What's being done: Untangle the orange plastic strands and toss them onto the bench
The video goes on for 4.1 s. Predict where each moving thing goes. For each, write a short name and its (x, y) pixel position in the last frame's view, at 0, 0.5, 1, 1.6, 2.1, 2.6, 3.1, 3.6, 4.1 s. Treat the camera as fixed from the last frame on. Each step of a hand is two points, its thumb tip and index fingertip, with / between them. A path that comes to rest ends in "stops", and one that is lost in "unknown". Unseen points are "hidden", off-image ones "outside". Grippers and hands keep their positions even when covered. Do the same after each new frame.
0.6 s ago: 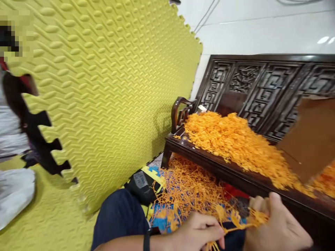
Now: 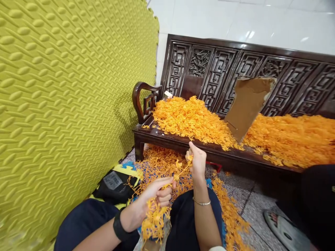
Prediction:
tangled bunch of orange plastic strands: (159, 209) (153, 206) (142, 200) (132, 191) (142, 169) (143, 169) (154, 192) (128, 202) (124, 193)
left hand: (175, 178)/(173, 187) (167, 175)/(166, 184) (155, 164)/(154, 173) (145, 160)/(142, 169) (150, 154)/(149, 158) (157, 168)/(151, 173) (163, 170)/(159, 178) (135, 178)/(138, 183) (127, 174)/(130, 177)
right hand: (190, 141)/(194, 156) (182, 141)/(186, 154) (167, 128)/(174, 139) (160, 119)/(169, 133) (155, 133)/(159, 147) (151, 145)/(162, 159) (164, 144)/(175, 160) (232, 127)/(219, 141) (182, 108)/(190, 103)

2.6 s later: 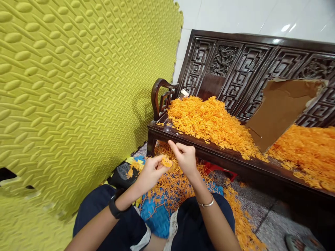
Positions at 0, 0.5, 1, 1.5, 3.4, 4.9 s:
tangled bunch of orange plastic strands: (160, 165) (170, 191) (143, 194) (140, 185) (150, 187) (182, 200)
left hand: (173, 166)/(167, 171) (181, 169)/(175, 176) (151, 173)/(152, 178) (144, 167)/(145, 170) (150, 177)/(150, 182) (190, 194)/(189, 201)
right hand: (169, 142)/(179, 157) (184, 143)/(194, 161) (269, 134)/(247, 148) (202, 107)/(210, 103) (253, 66)/(247, 74) (201, 161)/(200, 180)

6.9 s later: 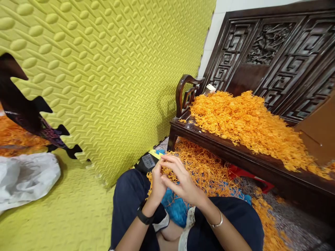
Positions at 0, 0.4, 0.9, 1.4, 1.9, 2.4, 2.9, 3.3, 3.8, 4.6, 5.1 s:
tangled bunch of orange plastic strands: (156, 180) (159, 177) (162, 178) (158, 182) (162, 190) (164, 192) (164, 191) (166, 189) (167, 192) (205, 216) (174, 200)
left hand: (169, 169)/(171, 158) (172, 166)/(175, 162) (175, 170)/(179, 167) (178, 175)/(181, 178) (186, 184)/(189, 186) (183, 183)/(186, 187) (188, 185)/(189, 192) (194, 191)/(189, 202) (192, 191)/(189, 203) (219, 207)/(228, 219) (183, 182)/(184, 192)
right hand: (164, 179)/(158, 165) (174, 165)/(169, 164) (183, 159)/(182, 155) (171, 167)/(169, 164) (183, 165)/(184, 174) (181, 168)/(182, 168) (182, 165)/(183, 171) (182, 163)/(183, 173) (196, 162)/(196, 171) (264, 182)/(249, 185) outside

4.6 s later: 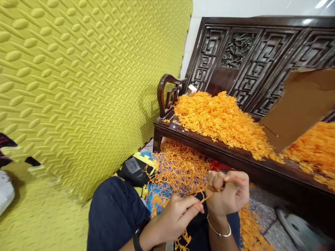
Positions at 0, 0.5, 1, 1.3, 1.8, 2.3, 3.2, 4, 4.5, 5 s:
tangled bunch of orange plastic strands: (186, 220) (157, 206) (157, 190) (150, 164) (153, 165) (149, 160) (156, 170) (151, 158) (153, 151) (169, 146)
left hand: (200, 206)/(208, 217) (166, 185)/(167, 195) (160, 168)/(164, 168) (156, 152)/(161, 145) (151, 144)/(156, 137) (151, 146)/(154, 145) (154, 148)/(152, 148) (140, 142)/(141, 137) (157, 151)/(160, 147) (157, 150)/(171, 157)
right hand: (236, 177)/(224, 182) outside/(312, 158) (223, 114)/(222, 113) (206, 134)/(202, 132) (172, 152)/(170, 146) (157, 165)/(159, 161) (160, 159)/(164, 168) (203, 118)/(204, 111) (166, 148)/(159, 149) (178, 152)/(181, 146)

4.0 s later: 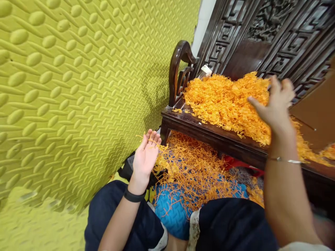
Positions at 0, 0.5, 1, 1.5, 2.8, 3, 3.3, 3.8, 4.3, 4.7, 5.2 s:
tangled bunch of orange plastic strands: (163, 160) (167, 152) (191, 145) (185, 148) (185, 151) (186, 150) (185, 149) (183, 149) stops
left hand: (146, 138)/(149, 132) (176, 153)/(180, 147) (177, 153)/(195, 161) (195, 165)/(191, 154) (190, 158)/(183, 161) (191, 156)/(185, 162) (186, 153)/(182, 162) (186, 156)/(185, 163) (187, 156)/(186, 160) (185, 157)/(186, 162) (182, 155)/(185, 160)
right hand: (236, 106)/(239, 96) (185, 148)/(173, 148) (204, 153)/(207, 145) (191, 174)/(185, 158) (194, 165)/(193, 164) (190, 169)/(190, 162) (192, 164)/(187, 163) (189, 166)/(191, 162) (187, 163)/(187, 162) (186, 168)/(189, 171) (185, 170)/(180, 165)

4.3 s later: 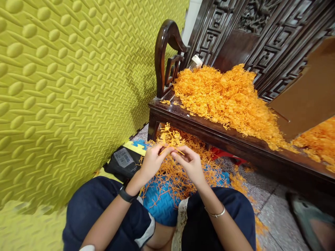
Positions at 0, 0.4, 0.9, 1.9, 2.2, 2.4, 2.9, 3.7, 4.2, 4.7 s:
tangled bunch of orange plastic strands: (170, 141) (170, 142) (167, 142) (152, 138) (165, 146) (169, 146) (171, 147) (185, 158) (176, 154) (175, 153)
small orange plastic sprig: hidden hidden hidden (160, 200) (240, 147) hidden hidden hidden hidden hidden
left hand: (173, 148)/(172, 152) (171, 149)/(172, 154) (168, 147)/(171, 152) (149, 133)/(146, 145) (165, 140)/(159, 153) (168, 143)/(161, 155) (170, 144)/(163, 156) (182, 162)/(175, 175) (176, 157)/(172, 167) (174, 155)/(173, 164)
right hand: (173, 155)/(173, 154) (170, 160)/(175, 163) (170, 162)/(165, 157) (159, 212)/(148, 202) (230, 145)/(253, 136) (218, 97)/(248, 68) (194, 143)/(192, 139) (198, 145)/(200, 144) unknown

